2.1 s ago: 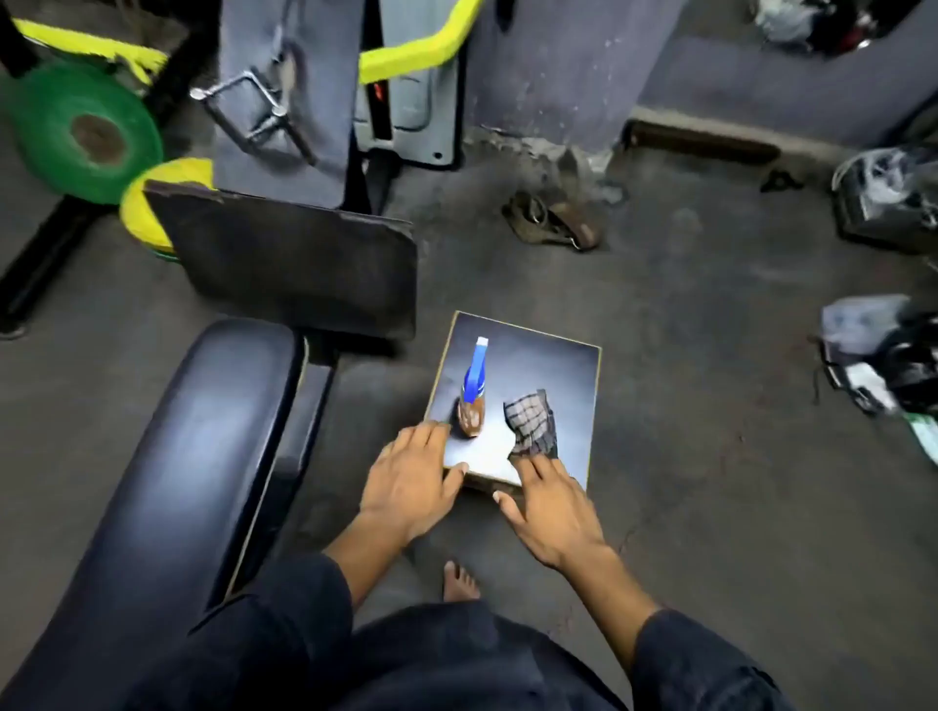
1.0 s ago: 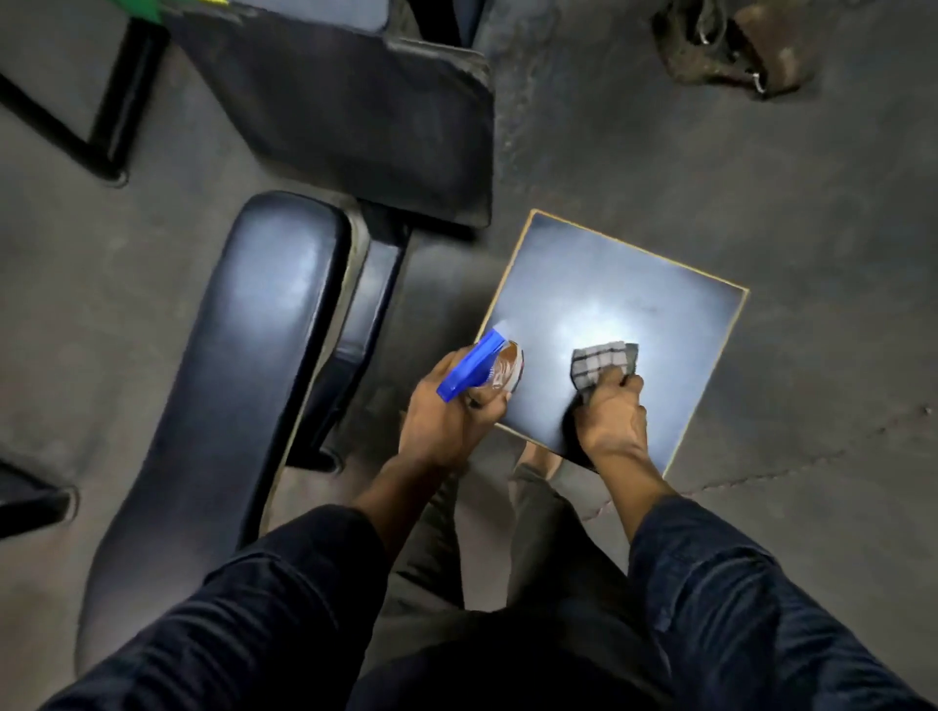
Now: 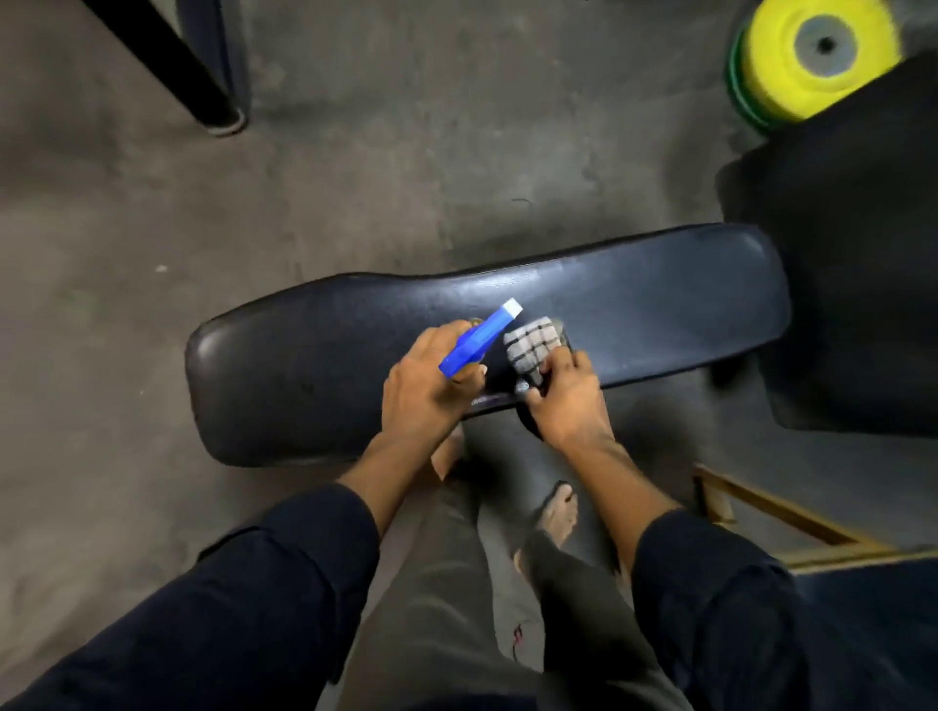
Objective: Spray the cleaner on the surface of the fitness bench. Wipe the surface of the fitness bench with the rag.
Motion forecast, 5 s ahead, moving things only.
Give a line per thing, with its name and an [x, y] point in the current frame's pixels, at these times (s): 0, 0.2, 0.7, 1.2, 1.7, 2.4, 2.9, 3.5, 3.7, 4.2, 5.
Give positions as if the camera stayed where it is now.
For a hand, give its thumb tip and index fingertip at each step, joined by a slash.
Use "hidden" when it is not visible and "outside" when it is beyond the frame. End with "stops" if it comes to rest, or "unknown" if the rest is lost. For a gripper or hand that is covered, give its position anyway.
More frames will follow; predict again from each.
spray bottle with blue trigger head: [475, 349] [454, 326] [504, 330] [676, 303] [679, 391] [573, 432] [502, 308] [460, 297] [446, 301] [412, 305] [371, 329]
checkered rag: [535, 352] [515, 320] [508, 322] [508, 322] [508, 322] [479, 335] [440, 337] [475, 384] [489, 373] [540, 320] [657, 295]
left hand: [484, 360]/[480, 328] [460, 349]/[449, 306] [517, 347]/[510, 305] [702, 334]/[683, 323] [600, 327]/[581, 265] [503, 360]/[465, 301] [444, 378]/[415, 343] [478, 406]/[458, 390] [498, 382]/[479, 363] [522, 372]/[506, 363] [613, 305]/[622, 274]
right hand: [530, 393]/[547, 373] [514, 358]/[527, 337] [555, 321]/[546, 283] [690, 299]/[707, 254] [671, 326]/[693, 353] [531, 393]/[556, 403] [458, 271]/[469, 258] [409, 301]/[428, 255] [416, 316]/[428, 273] [429, 337]/[434, 273] [650, 312]/[670, 279]

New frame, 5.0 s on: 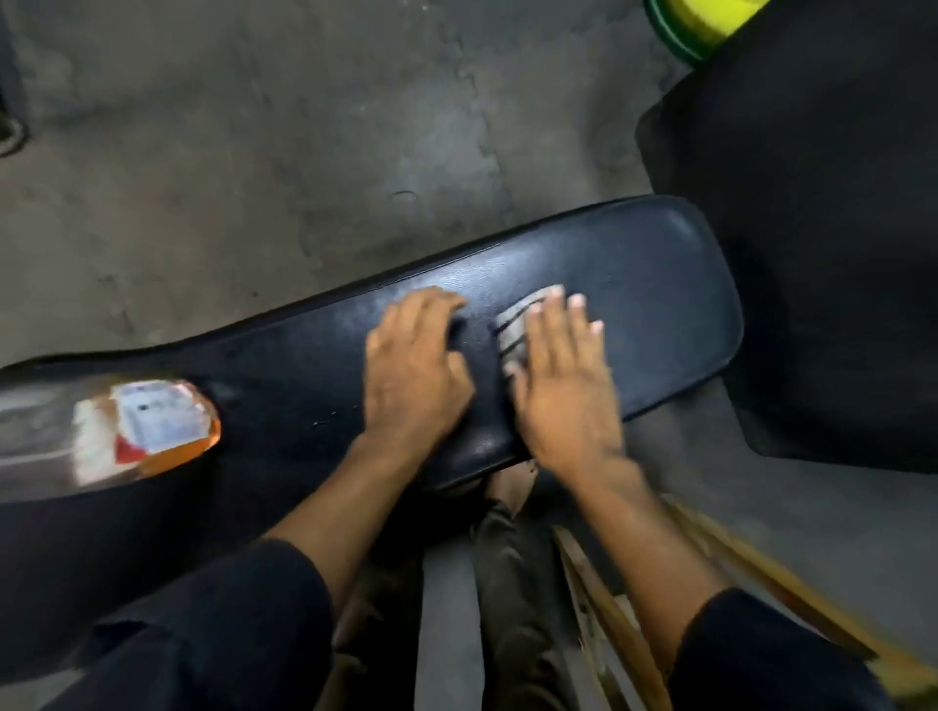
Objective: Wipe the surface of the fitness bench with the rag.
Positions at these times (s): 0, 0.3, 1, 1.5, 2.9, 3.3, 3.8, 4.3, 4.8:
checkered rag: [525, 331] [663, 273] [669, 196] [562, 230] [354, 358] [348, 398] [308, 423] [246, 493] [255, 477]
left hand: [447, 364]/[460, 307] [538, 320]/[546, 267] [542, 320]/[548, 260] [512, 315]/[496, 254] [343, 446]/[321, 387] [329, 483]/[296, 426] [315, 515]/[264, 463] [224, 498]/[151, 472] [227, 487]/[152, 467]
right hand: [519, 359]/[547, 301] [621, 317]/[656, 266] [610, 236]/[635, 189] [536, 265]/[550, 212] [380, 356]/[389, 299] [395, 393]/[400, 336] [376, 417]/[371, 358] [338, 481]/[322, 418] [346, 468]/[331, 406]

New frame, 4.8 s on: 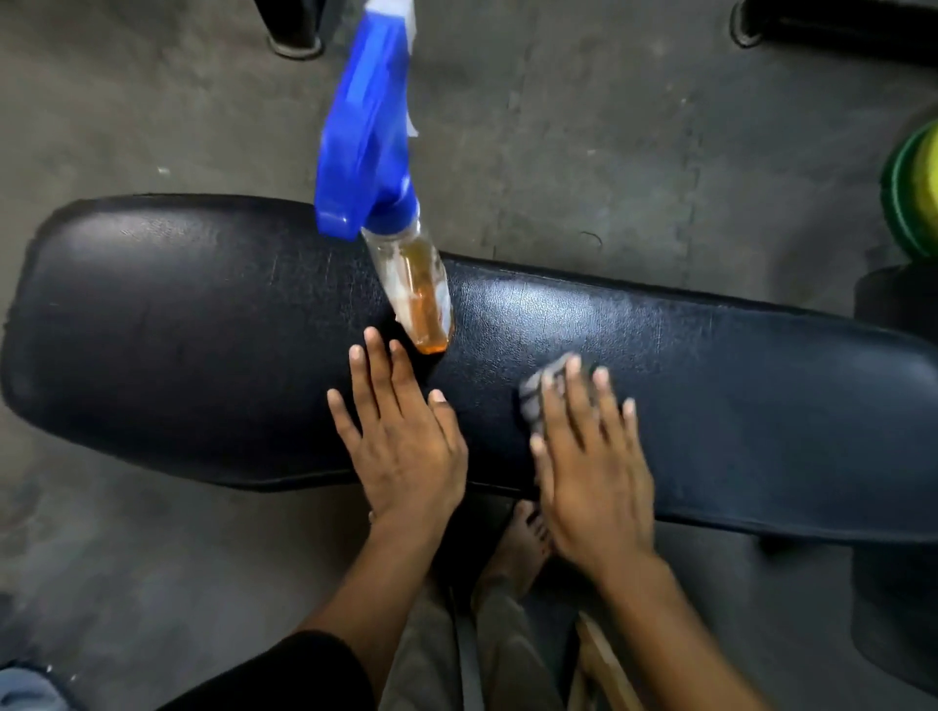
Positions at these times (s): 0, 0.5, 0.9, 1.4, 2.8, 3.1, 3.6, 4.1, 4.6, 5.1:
checkered rag: [554, 393] [578, 393] [553, 395] [591, 411] [826, 366] [793, 431] [727, 395] [654, 361] [607, 339] [574, 332]
left hand: [429, 395]/[382, 342] [460, 418]/[402, 364] [511, 484]/[468, 417] [562, 382]/[571, 320] [707, 417]/[726, 350] [709, 418]/[722, 350] [715, 418]/[729, 351] [592, 417]/[592, 352] [553, 437]/[553, 367] [495, 467]/[499, 398]
right hand: [544, 436]/[557, 373] [577, 433]/[593, 371] [558, 441]/[574, 376] [597, 456]/[614, 392] [870, 385]/[902, 349] [843, 461]/[873, 415] [768, 428]/[800, 376] [669, 387]/[696, 338] [605, 365]/[631, 314] [563, 359]/[585, 307]

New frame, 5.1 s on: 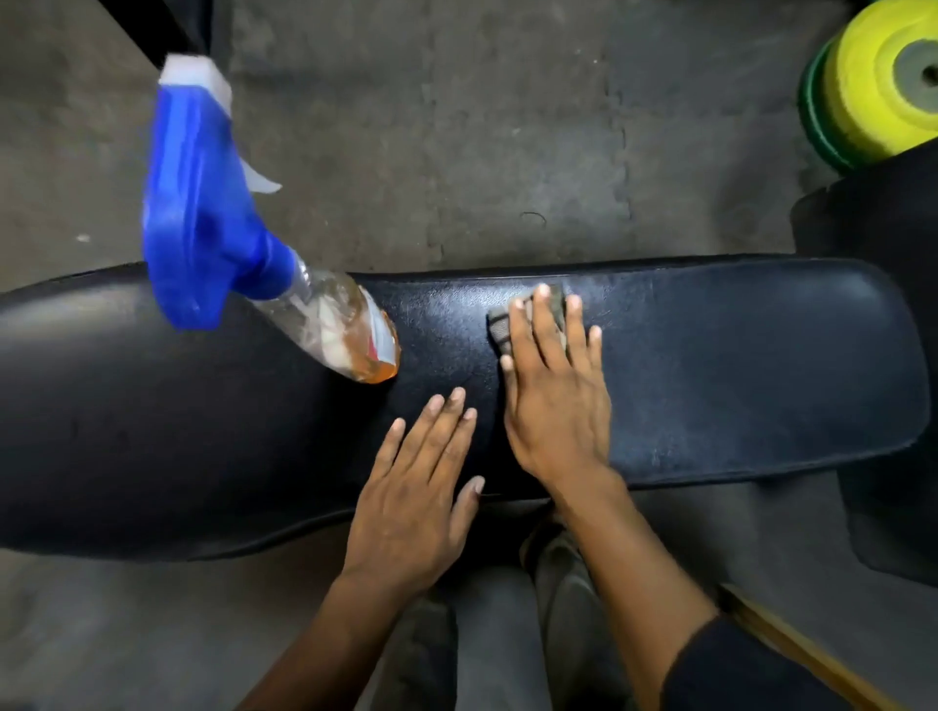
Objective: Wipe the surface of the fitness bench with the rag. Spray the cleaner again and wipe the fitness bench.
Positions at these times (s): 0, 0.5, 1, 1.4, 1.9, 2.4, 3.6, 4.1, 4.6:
spray bottle with blue trigger head: [286, 284] [286, 284] [286, 284] [347, 289] [231, 378] [36, 637] [9, 676] [81, 667] [263, 588]
checkered rag: [525, 323] [490, 338] [478, 382] [432, 367] [444, 403] stops
left hand: [470, 477]/[461, 408] [390, 490]/[381, 422] [354, 451]/[278, 376] [397, 385]/[343, 307] [288, 500]/[269, 398] [62, 456]/[24, 387] outside [48, 472]/[44, 393] [329, 441]/[332, 369]
right hand: [513, 357]/[525, 300] [477, 374]/[489, 315] [459, 421]/[483, 355] [410, 416]/[427, 344] outside/[78, 240] [2, 522]/[70, 560] outside/[11, 602] [55, 568]/[111, 577] [247, 484]/[259, 495]

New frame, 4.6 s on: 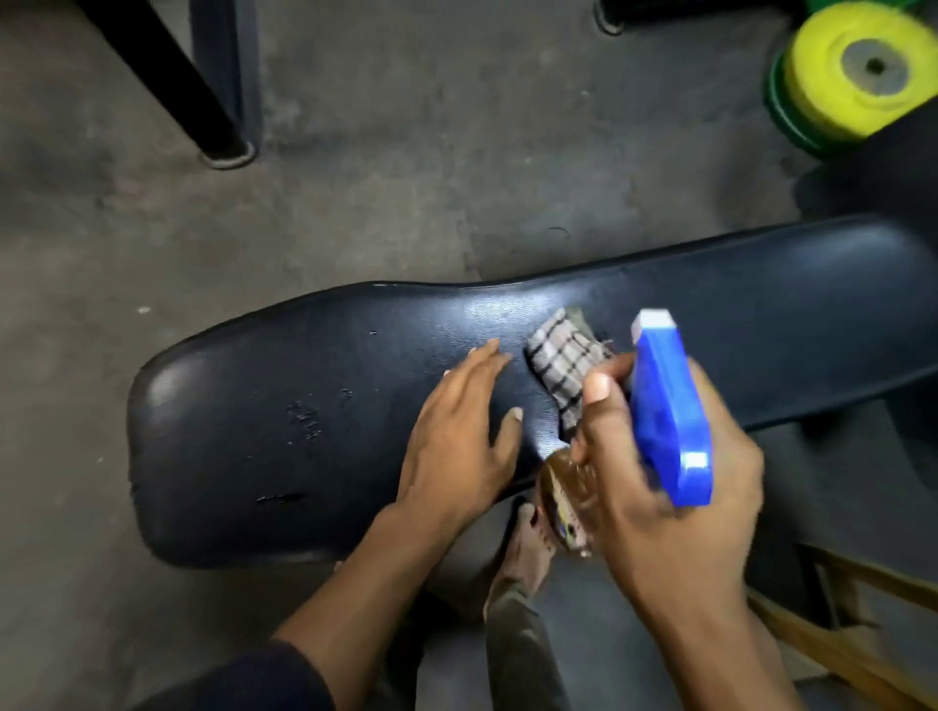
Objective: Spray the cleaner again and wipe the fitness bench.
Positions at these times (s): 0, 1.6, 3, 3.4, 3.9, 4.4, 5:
spray bottle with blue trigger head: [616, 462] [736, 336] [729, 356] stops
checkered rag: [572, 364] [574, 372] [478, 330] [432, 398] [407, 411] [384, 426] [330, 481]
left hand: [512, 411]/[502, 351] [536, 367]/[530, 317] [325, 402]/[307, 350] [326, 402]/[308, 350] [318, 403]/[304, 348] [314, 404]/[305, 349] [265, 416]/[267, 362]
right hand: [607, 379]/[607, 390] [777, 289]/[845, 244] [483, 374]/[477, 325] [449, 446]/[430, 388] [423, 453]/[403, 403] [397, 471]/[379, 417] [351, 531]/[326, 472]

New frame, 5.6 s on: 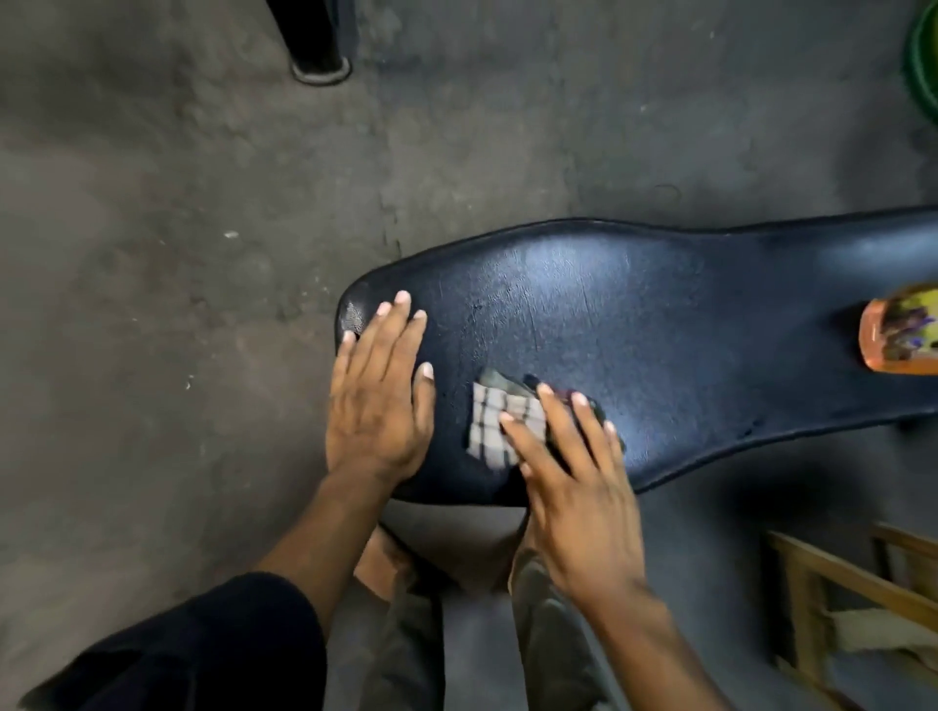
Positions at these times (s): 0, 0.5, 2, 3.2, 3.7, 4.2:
checkered rag: [516, 422] [472, 363] [476, 383] [435, 358] [375, 291] [388, 270]
left hand: [420, 362]/[414, 305] [418, 367]/[413, 306] [412, 371]/[413, 312] [397, 419]/[356, 362] [403, 426]/[360, 369] [395, 430]/[363, 363]
right hand: [533, 466]/[510, 413] [493, 410]/[474, 356] [493, 442]/[475, 376] [463, 406]/[434, 351] [403, 330]/[375, 282] [410, 305]/[388, 261]

